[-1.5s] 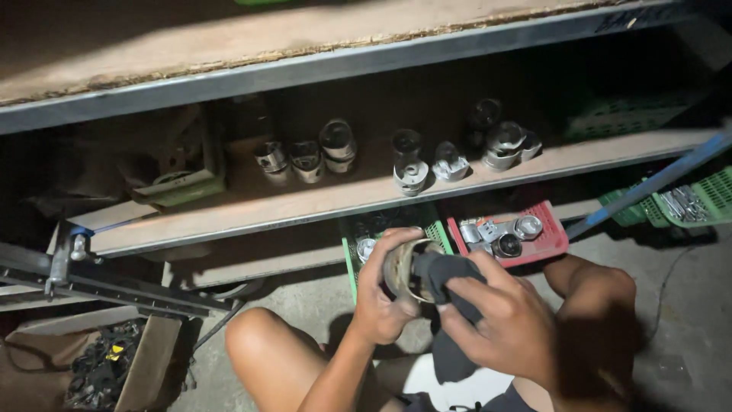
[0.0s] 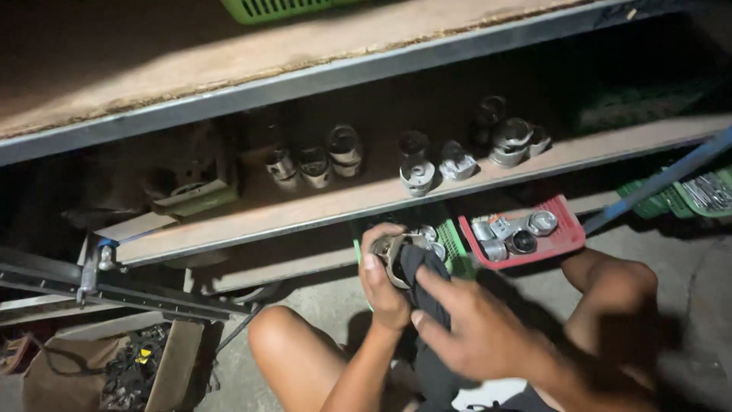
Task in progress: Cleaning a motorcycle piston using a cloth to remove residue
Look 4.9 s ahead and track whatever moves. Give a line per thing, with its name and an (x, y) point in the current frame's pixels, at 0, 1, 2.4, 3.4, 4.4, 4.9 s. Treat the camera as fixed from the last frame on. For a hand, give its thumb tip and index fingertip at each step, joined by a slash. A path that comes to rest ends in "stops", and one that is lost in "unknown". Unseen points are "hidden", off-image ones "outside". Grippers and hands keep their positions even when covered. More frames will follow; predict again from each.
stained brownish piston: (392, 259) (405, 262) (403, 255) (424, 258) (417, 261) (389, 239)
dark cloth: (430, 320) (443, 323) (433, 292) (463, 337) (455, 348) (458, 336)
left hand: (375, 260)/(400, 231) (389, 249)/(416, 240) (378, 226)/(421, 244) (413, 242)/(422, 264) (406, 251)/(406, 240) (358, 235)/(389, 203)
right hand: (424, 323)/(416, 278) (433, 316)/(412, 288) (455, 300)/(429, 274) (455, 310)/(442, 291) (457, 305)/(443, 290) (462, 318)/(444, 292)

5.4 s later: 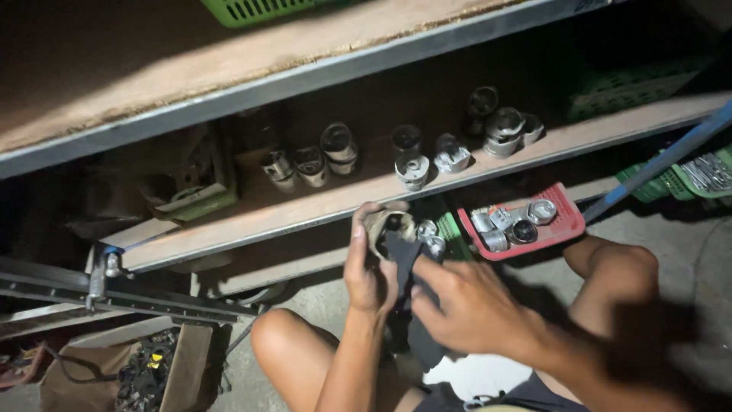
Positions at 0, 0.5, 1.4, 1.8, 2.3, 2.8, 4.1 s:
stained brownish piston: (390, 230) (391, 259) (378, 262) (395, 250) (405, 255) (421, 250) (391, 246)
dark cloth: (414, 309) (418, 329) (440, 330) (426, 334) (437, 332) (444, 313) (456, 322)
left hand: (363, 230)/(375, 207) (361, 238)/(381, 232) (351, 233)/(374, 230) (342, 234)/(393, 221) (372, 229)/(401, 232) (400, 225)/(418, 232) (367, 225)/(387, 213)
right hand: (421, 293)/(413, 275) (414, 314)/(412, 290) (455, 313)/(431, 296) (428, 316)/(415, 299) (427, 313)/(424, 306) (441, 305)/(444, 304) (472, 287)/(470, 299)

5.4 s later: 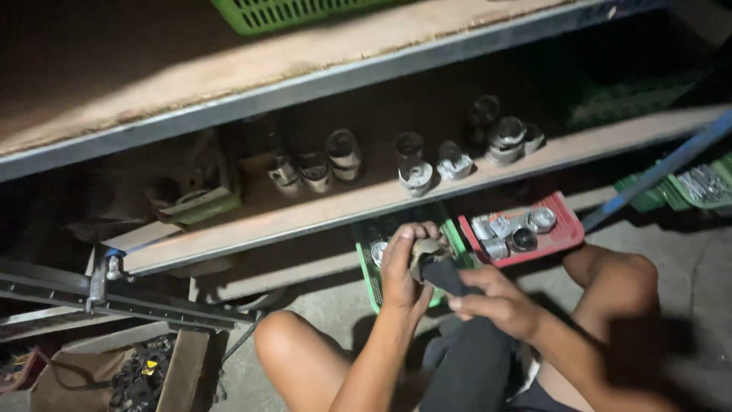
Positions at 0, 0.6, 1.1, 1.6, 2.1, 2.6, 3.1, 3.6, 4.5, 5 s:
stained brownish piston: (427, 256) (452, 259) (438, 267) (428, 264) (426, 255) (400, 257) (417, 258) (415, 255) (401, 258) (384, 245)
dark cloth: (467, 343) (456, 340) (454, 290) (453, 277) (452, 325) (470, 334) (443, 290) (450, 324) (435, 333) (435, 287)
left hand: (409, 231)/(422, 237) (454, 271)/(460, 236) (426, 234)/(440, 248) (424, 241)/(432, 240) (419, 239)/(430, 235) (377, 230)/(390, 232) (396, 240)/(413, 239) (400, 239)/(418, 241) (384, 232)/(399, 242) (364, 221)/(375, 220)
right hand: (457, 304)/(455, 309) (462, 259)/(457, 286) (441, 320)/(451, 317) (446, 313)/(450, 308) (446, 303)/(447, 298) (470, 311)/(472, 315) (436, 309)/(440, 299) (444, 292)/(444, 288) (423, 310)/(420, 304) (418, 240)/(412, 241)

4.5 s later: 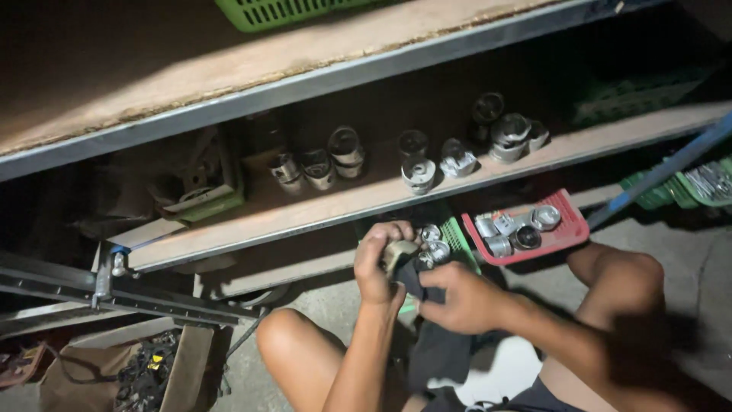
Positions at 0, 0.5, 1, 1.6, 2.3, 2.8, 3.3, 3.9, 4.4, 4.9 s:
stained brownish piston: (398, 257) (382, 244) (357, 260) (348, 255) (341, 257) (339, 258) (337, 256) (338, 255) (334, 256) (317, 248)
dark cloth: (435, 332) (434, 286) (409, 288) (392, 284) (392, 284) (392, 284) (392, 284) (392, 284) (392, 284) (346, 270)
stack of small silver pistons: (318, 168) (318, 168) (318, 168) (318, 168) (318, 168) (318, 168) (323, 175) (321, 175) (324, 175) (319, 193)
stack of large silver pistons: (347, 152) (347, 152) (347, 152) (347, 152) (357, 172) stops
left hand: (381, 232)/(396, 241) (361, 220)/(372, 219) (342, 236)/(352, 229) (328, 238)/(339, 236) (315, 243)/(329, 246) (313, 245)/(326, 247) (311, 244)/(325, 245) (310, 243)/(325, 245) (308, 246)/(322, 245) (295, 235)/(303, 233)
right hand: (421, 310)/(418, 304) (416, 239)/(410, 240) (376, 213)/(385, 211) (368, 211)/(370, 190) (349, 200)/(376, 185) (329, 212)/(327, 187) (332, 192)/(331, 195) (322, 197)/(334, 196) (321, 198)/(333, 205) (319, 212)/(326, 187)

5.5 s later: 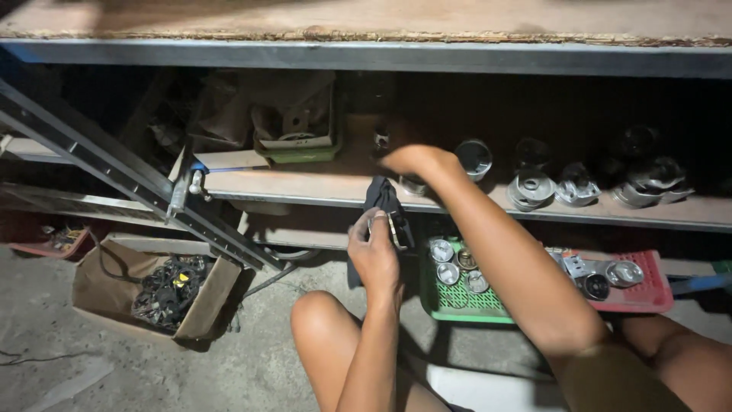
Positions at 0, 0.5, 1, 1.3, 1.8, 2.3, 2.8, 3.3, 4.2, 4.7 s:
stained brownish piston: (390, 230) (393, 234) (422, 252) (487, 271) (500, 262) (506, 266) (498, 266) (501, 268) (510, 269) (509, 271)
dark cloth: (381, 212) (388, 211) (389, 241) (442, 253) (452, 251) (451, 253) (449, 255) (453, 252) (457, 253) (459, 251)
stack of small pistons with side hole: (383, 142) (380, 164) (392, 170) stops
bright silver piston: (576, 185) (576, 185) (576, 185) (576, 185) (595, 196) (580, 192) (544, 176) stops
dark-topped piston: (531, 154) (531, 154) (531, 154) (531, 154) (531, 154) (531, 154) (531, 154) (546, 178) (579, 185) (579, 185)
stack of shiny silver pistons: (648, 183) (648, 183) (648, 183) (648, 183) (648, 183) (648, 183) (648, 183) (648, 183) (632, 199) (625, 193)
left hand: (384, 215)/(378, 208) (391, 219)/(386, 212) (417, 237)/(416, 232) (489, 258)/(485, 251) (508, 255)/(502, 244) (513, 255)/(506, 244) (502, 254)/(497, 243) (503, 257)/(499, 247) (512, 256)/(510, 249) (511, 255)/(509, 248)
right hand: (375, 161)/(393, 148) (404, 174)/(396, 176) (419, 182)/(424, 147) (572, 223)/(586, 196) (571, 205)/(619, 185) (552, 210)/(583, 197) (542, 189)/(559, 187) (546, 199)/(549, 192) (587, 208)/(628, 202) (618, 198)/(635, 202)

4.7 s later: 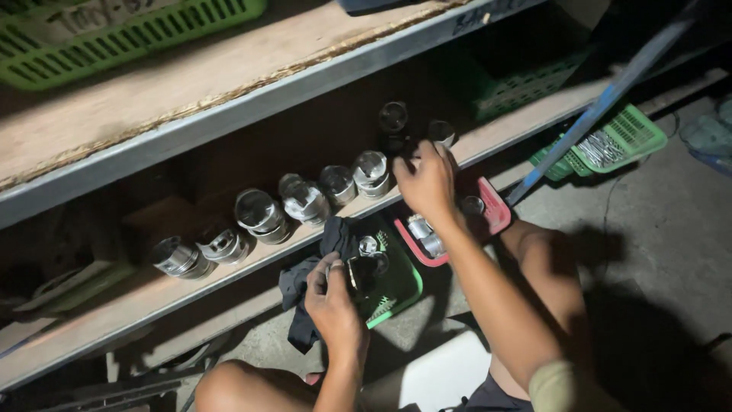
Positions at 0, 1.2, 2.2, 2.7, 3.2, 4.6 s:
stained brownish piston: (344, 280) (370, 270) (315, 305) (269, 325) (247, 333) (318, 324)
dark cloth: (309, 280) (327, 283) (360, 290) (349, 323) (354, 304) (346, 351)
left hand: (334, 268)/(339, 257) (359, 258)/(365, 246) (306, 295)/(320, 263) (240, 315)/(267, 278) (214, 325)/(240, 285) (296, 306)/(321, 291)
right hand: (400, 160)/(415, 156) (427, 149)/(445, 143) (401, 250)/(412, 272) (398, 314)/(382, 292) (441, 268)/(432, 257) (347, 343)/(369, 339)

